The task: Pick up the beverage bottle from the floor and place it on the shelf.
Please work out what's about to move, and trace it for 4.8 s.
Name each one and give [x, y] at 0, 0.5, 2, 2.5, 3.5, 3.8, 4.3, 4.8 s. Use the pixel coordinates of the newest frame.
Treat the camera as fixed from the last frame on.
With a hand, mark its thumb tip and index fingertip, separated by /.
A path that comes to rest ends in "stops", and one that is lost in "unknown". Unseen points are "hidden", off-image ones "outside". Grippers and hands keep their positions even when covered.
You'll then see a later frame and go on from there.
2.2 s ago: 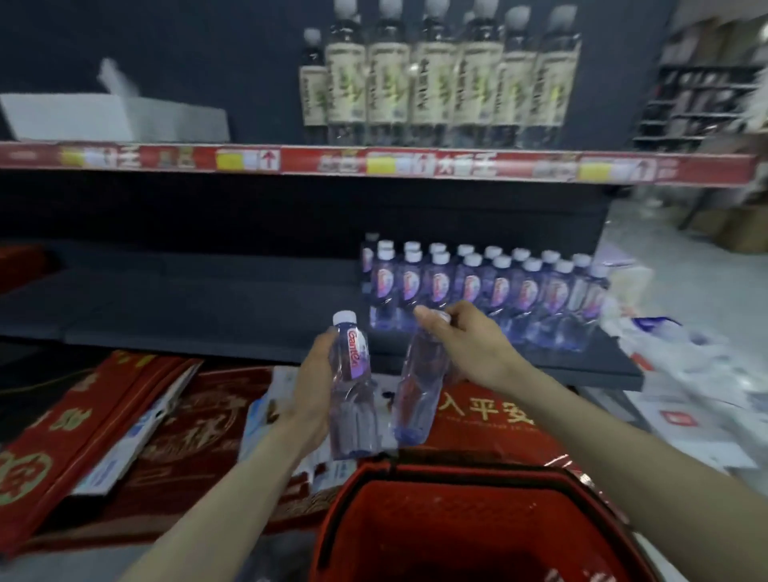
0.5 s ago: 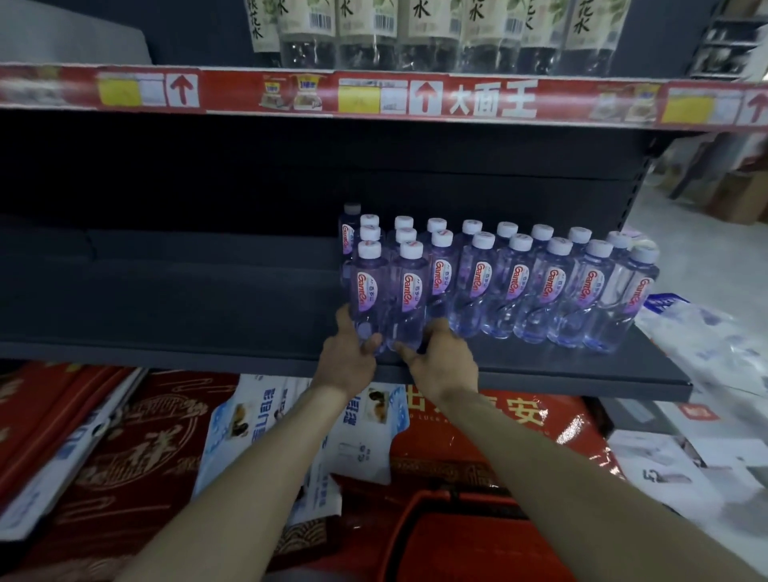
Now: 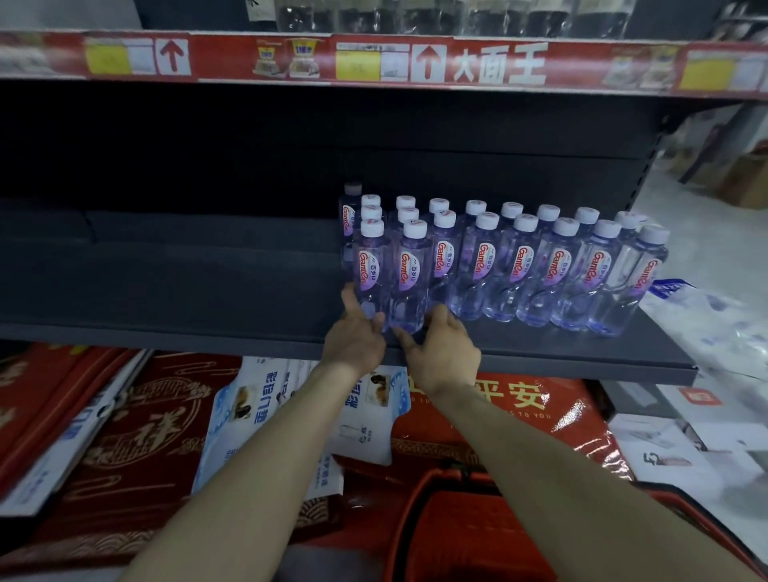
clear honeysuckle water bottle: hidden hidden outside outside [120, 10] outside outside outside
left hand: [378, 319]/[357, 281] [376, 339]/[321, 295] outside outside outside outside outside outside
right hand: [399, 329]/[427, 324] [379, 375]/[396, 344] outside outside outside outside outside outside

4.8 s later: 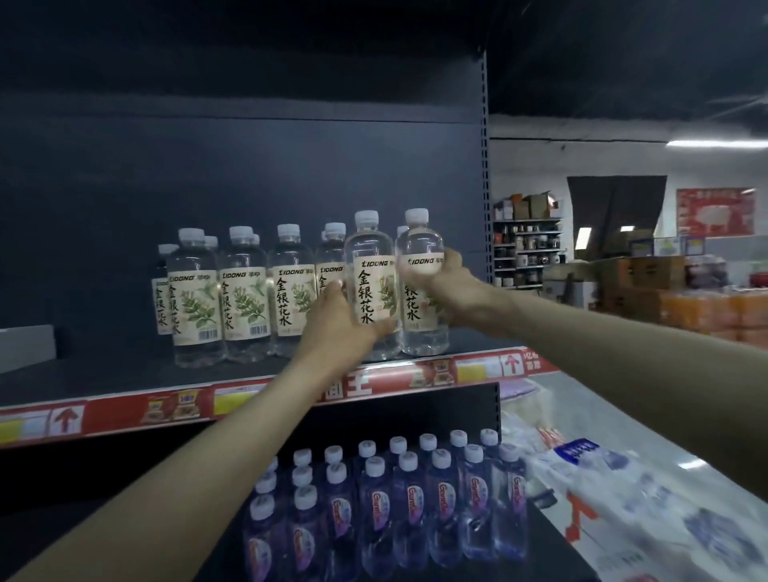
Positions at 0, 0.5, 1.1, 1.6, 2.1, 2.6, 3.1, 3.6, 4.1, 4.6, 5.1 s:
left hand: [413, 312]/[360, 289] [406, 336]/[376, 327] [399, 337]/[376, 339] [391, 331]/[380, 346] [312, 360]/[324, 353] outside unknown
right hand: [388, 266]/[424, 263] [424, 332]/[448, 334] [418, 326]/[443, 327] [419, 331]/[450, 343] [327, 357]/[326, 338] outside unknown

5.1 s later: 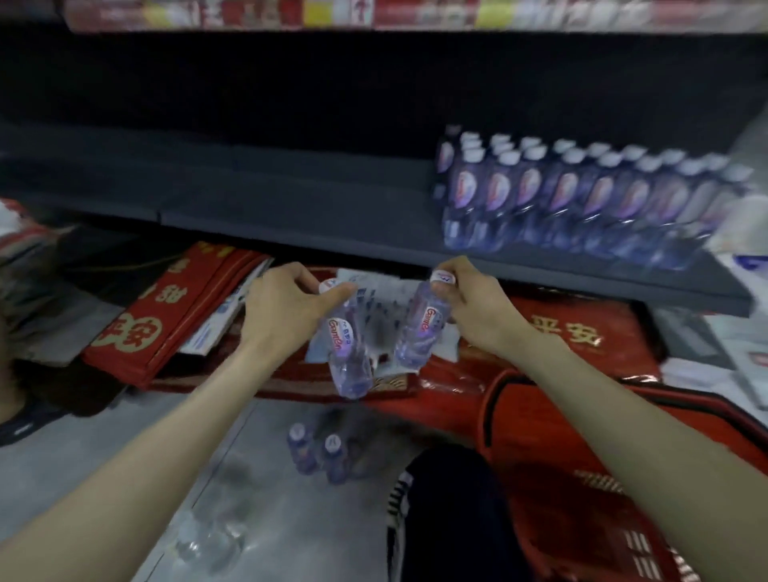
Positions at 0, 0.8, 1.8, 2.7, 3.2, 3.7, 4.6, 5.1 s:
purple Ganten water bottle: [346, 342] [542, 210] [535, 210] [526, 207] stops
purple Ganten water bottle: [424, 320] [589, 216] [571, 210] [564, 209] [569, 219] stops
purple Ganten water bottle: [301, 448] [301, 448] [301, 448] [301, 448] [301, 448] [301, 448] [306, 444] [299, 429]
purple Ganten water bottle: [335, 458] [335, 458] [335, 458] [335, 458] [335, 458] [335, 458] [329, 452] [318, 442]
left hand: [353, 281]/[318, 298] [584, 154]/[532, 164] [544, 227]/[519, 202] [517, 251]/[511, 253] [403, 319]/[408, 304] [306, 397]/[308, 383] [297, 445]/[299, 433] [300, 416]/[289, 416]
right hand: [437, 283]/[440, 280] [609, 174]/[605, 174] [556, 243]/[578, 224] [548, 252]/[566, 243] [477, 319]/[478, 315] [346, 407]/[348, 393] [338, 457]/[333, 437] [320, 440]/[326, 424]

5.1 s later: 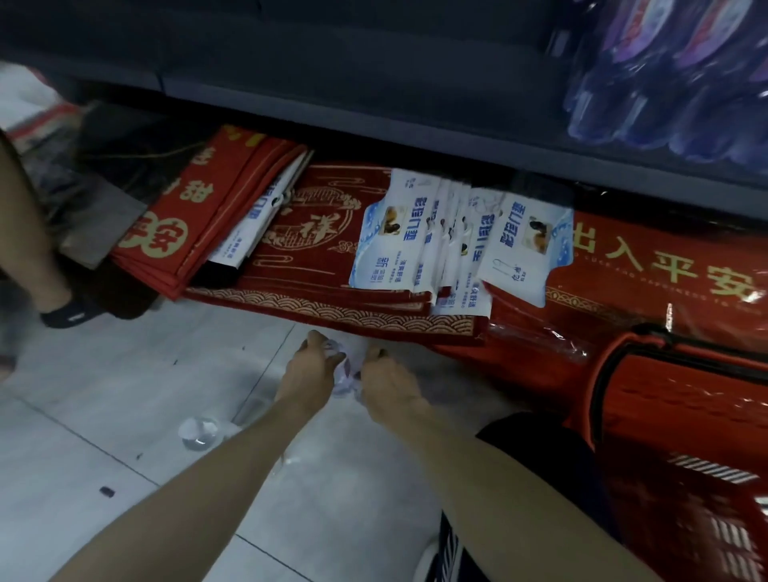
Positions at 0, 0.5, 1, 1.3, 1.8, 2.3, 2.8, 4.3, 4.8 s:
purple Ganten water bottle: [340, 367] [360, 320] outside outside outside outside outside outside outside
purple Ganten water bottle: [361, 382] [418, 337] outside outside outside outside outside outside outside
left hand: [342, 353]/[329, 350] [359, 255]/[337, 250] [685, 99]/[634, 85] outside outside outside outside outside [384, 338]/[376, 295]
right hand: [364, 380]/[371, 361] [430, 293]/[429, 281] outside outside outside outside outside outside [437, 309]/[421, 306]

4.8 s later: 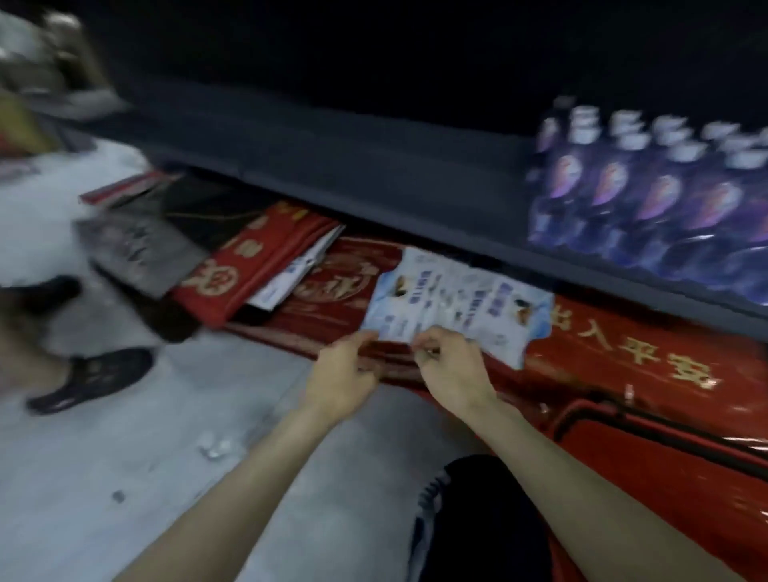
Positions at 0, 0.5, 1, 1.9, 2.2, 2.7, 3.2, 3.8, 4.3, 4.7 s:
clear honeysuckle water bottle: [216, 446] [216, 446] [223, 445] [271, 454] [306, 395] [459, 285] outside outside outside outside
clear honeysuckle water bottle: hidden [238, 474] [231, 468] [325, 445] [359, 386] [560, 270] outside outside outside outside
left hand: [380, 367]/[379, 335] [193, 493]/[196, 453] [216, 446]/[220, 423] [262, 441]/[253, 434] [303, 380]/[294, 377] [482, 200]/[477, 192] outside unknown
right hand: [422, 351]/[412, 347] [258, 480]/[262, 468] [239, 481]/[233, 453] [325, 435]/[345, 409] [377, 371]/[376, 356] [552, 161]/[618, 178] outside unknown

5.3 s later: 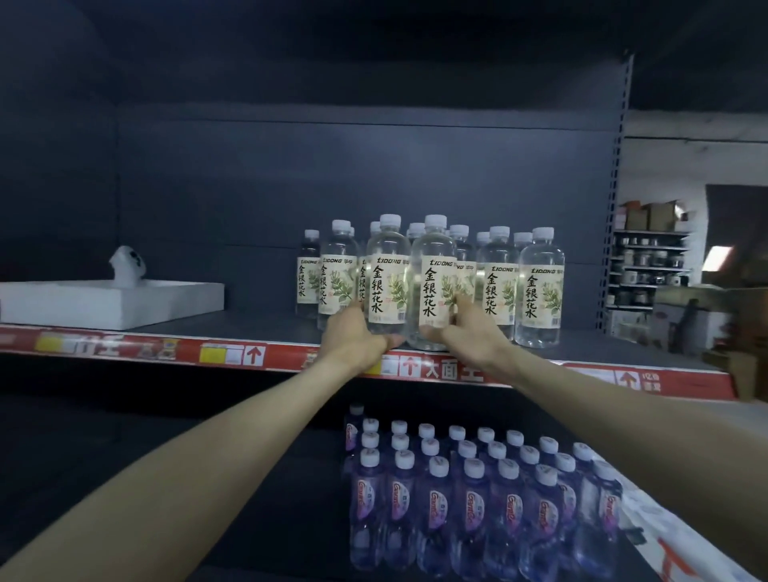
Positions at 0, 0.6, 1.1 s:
clear honeysuckle water bottle: [388, 281] [320, 276] [325, 275]
clear honeysuckle water bottle: [433, 283] [364, 279] [368, 278]
left hand: [407, 340]/[377, 315] [326, 334]/[316, 315] [326, 331]/[303, 303]
right hand: [414, 333]/[443, 307] [341, 324]/[387, 293] [346, 326]/[388, 313]

